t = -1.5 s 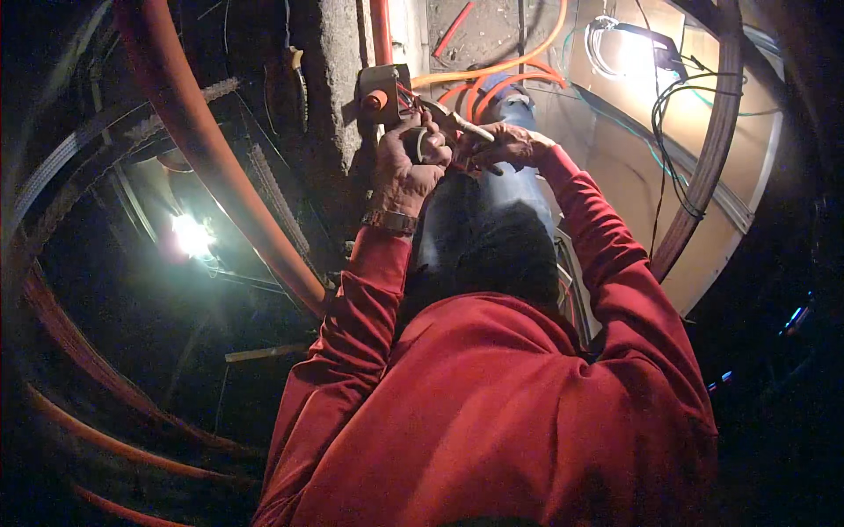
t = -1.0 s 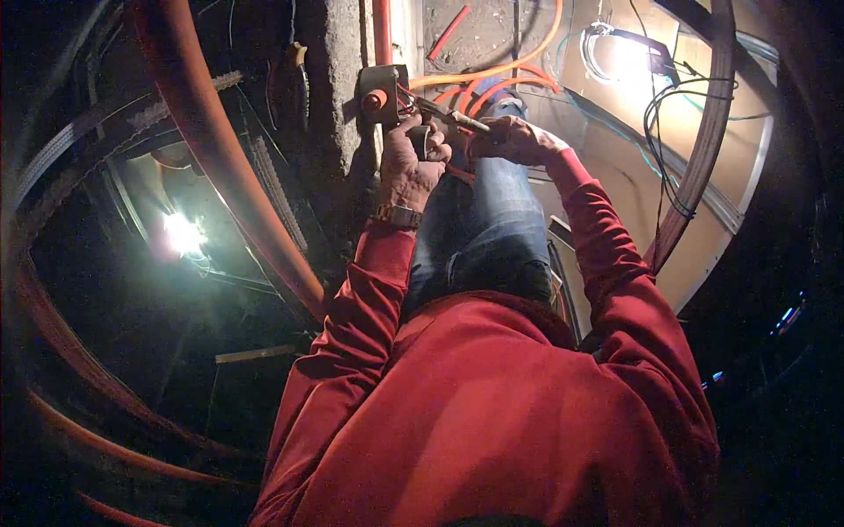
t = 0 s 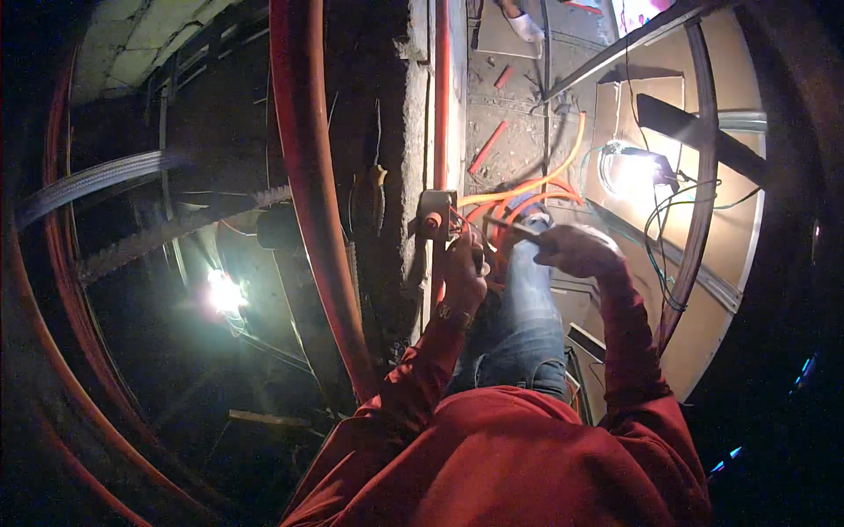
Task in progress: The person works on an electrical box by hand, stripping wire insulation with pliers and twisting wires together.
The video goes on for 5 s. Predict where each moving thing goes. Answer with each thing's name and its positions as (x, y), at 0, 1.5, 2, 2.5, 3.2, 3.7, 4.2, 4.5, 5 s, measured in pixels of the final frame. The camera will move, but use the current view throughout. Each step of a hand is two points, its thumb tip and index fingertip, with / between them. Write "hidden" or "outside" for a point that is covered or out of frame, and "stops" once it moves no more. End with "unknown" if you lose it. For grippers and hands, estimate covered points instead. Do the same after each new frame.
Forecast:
black electrical tape roll: (476, 257) (490, 273) (491, 275) (496, 275) (504, 221) (476, 211) (482, 219) (483, 205) (469, 210)
left hand: (468, 234)/(479, 241) (480, 270)/(482, 260) (482, 275)/(489, 271) (481, 265)/(482, 267) (476, 235)/(473, 226) (474, 233)/(472, 224) (474, 237)/(469, 223) (479, 231)/(479, 228) (473, 238)/(475, 232)
right hand: (536, 258)/(544, 249) (505, 286)/(508, 265) (497, 293)/(497, 268) (497, 288)/(501, 276) (505, 231)/(505, 224) (485, 232)/(472, 215) (485, 229)/(483, 219) (485, 217)/(476, 206) (470, 215)/(459, 204)

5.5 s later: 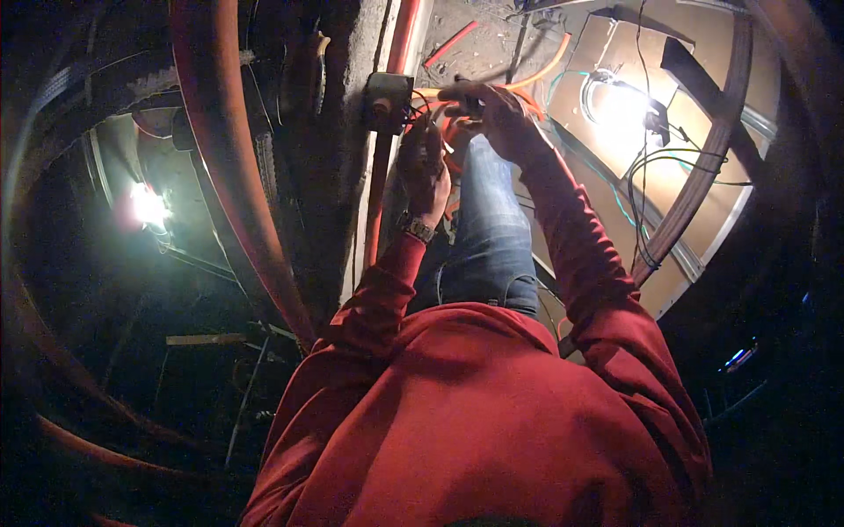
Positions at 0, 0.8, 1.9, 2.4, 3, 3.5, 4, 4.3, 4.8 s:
black electrical tape roll: (470, 104) (438, 125) (468, 125) (438, 123) (442, 132) (434, 126) (428, 117) (429, 108) (434, 112)
left hand: (441, 137)/(432, 120) (424, 163)/(421, 119) (424, 141)/(419, 122) (428, 142)/(425, 127) (431, 134)/(429, 124) (432, 142)/(429, 131) stops
right hand: (474, 96)/(455, 91) (425, 131)/(426, 125) (457, 130)/(458, 120) (451, 143)/(450, 132) (446, 148)/(445, 137) (445, 140)/(440, 133) (434, 129)/(426, 113) (429, 114)/(435, 110) (446, 120)/(442, 106)

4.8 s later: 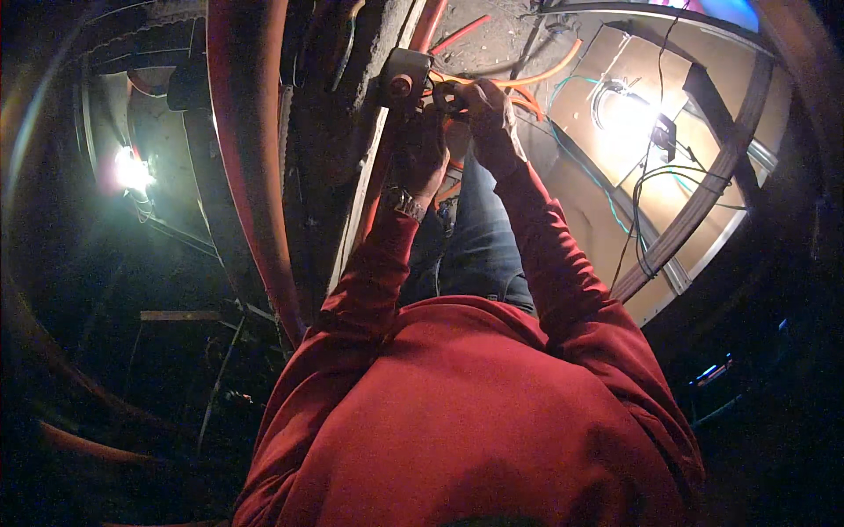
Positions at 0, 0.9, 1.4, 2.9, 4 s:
right hand: (456, 107)/(455, 93) (438, 110)/(428, 80) (448, 111)/(449, 91) (441, 120)/(422, 103) (443, 112)/(431, 96)

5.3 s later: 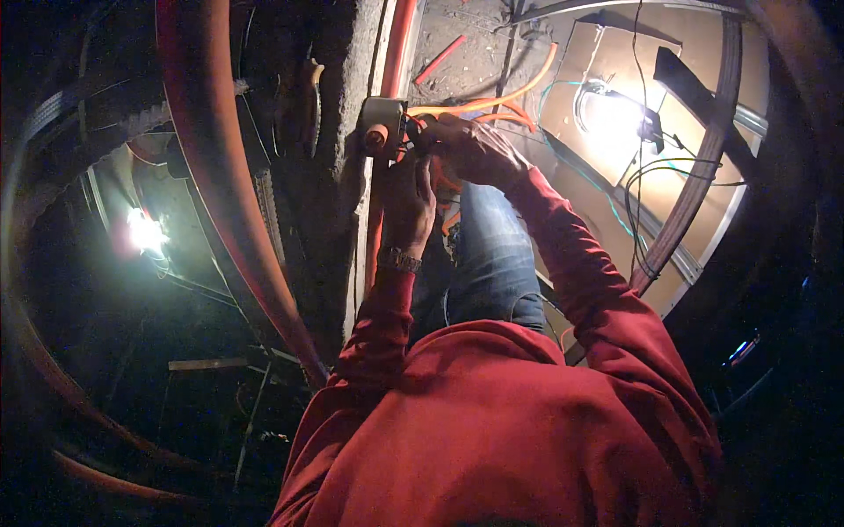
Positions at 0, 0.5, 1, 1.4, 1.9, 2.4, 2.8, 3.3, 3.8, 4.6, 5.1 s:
black electrical tape roll: (417, 130) (426, 164) (422, 166) (423, 167) (430, 163) (426, 171) (419, 170) (418, 173) (419, 171) (421, 169) (416, 162)
bunch of red and black wires: (407, 142) (412, 135) stops
left hand: (428, 166)/(423, 156) (428, 165)/(424, 151) (428, 164)/(418, 154) (432, 167)/(424, 159) (428, 175)/(422, 153) (442, 188)/(424, 163) (435, 183)/(428, 171) (430, 179)/(432, 168) (436, 184)/(410, 160) (440, 175)/(438, 162) (443, 155)/(436, 151)
right hand: (436, 154)/(424, 138) (434, 160)/(432, 143) (434, 152)/(429, 146) (433, 162)/(431, 154) (431, 177)/(430, 152) (429, 177)/(430, 158) (427, 142)/(423, 134) (425, 143)/(423, 135) (399, 136)/(393, 139) (431, 140)/(428, 136) (440, 172)/(426, 138)

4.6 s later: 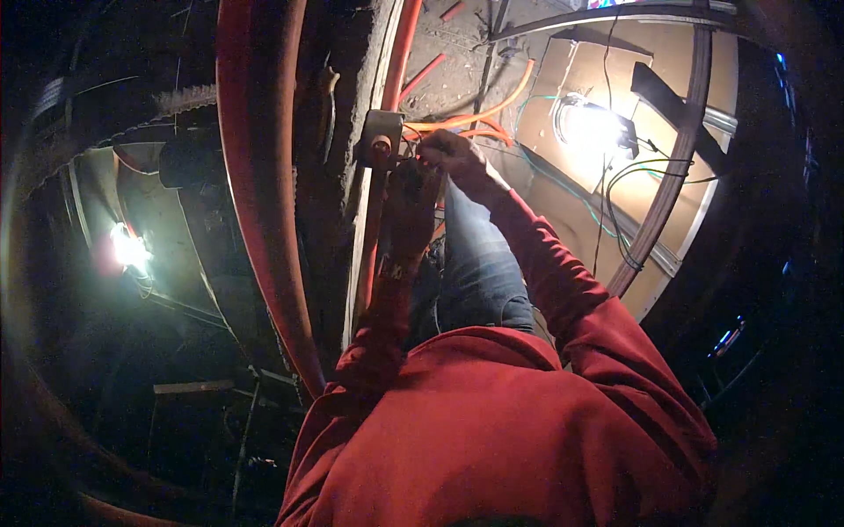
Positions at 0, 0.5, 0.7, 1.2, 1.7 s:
left hand: (430, 187)/(427, 175) (438, 166)/(429, 164) (443, 174)/(427, 166) (436, 179)/(417, 164) (439, 178)/(423, 149)
right hand: (423, 153)/(419, 150) (435, 183)/(419, 151) (434, 182)/(416, 153) (434, 178)/(418, 159) (440, 178)/(416, 154)

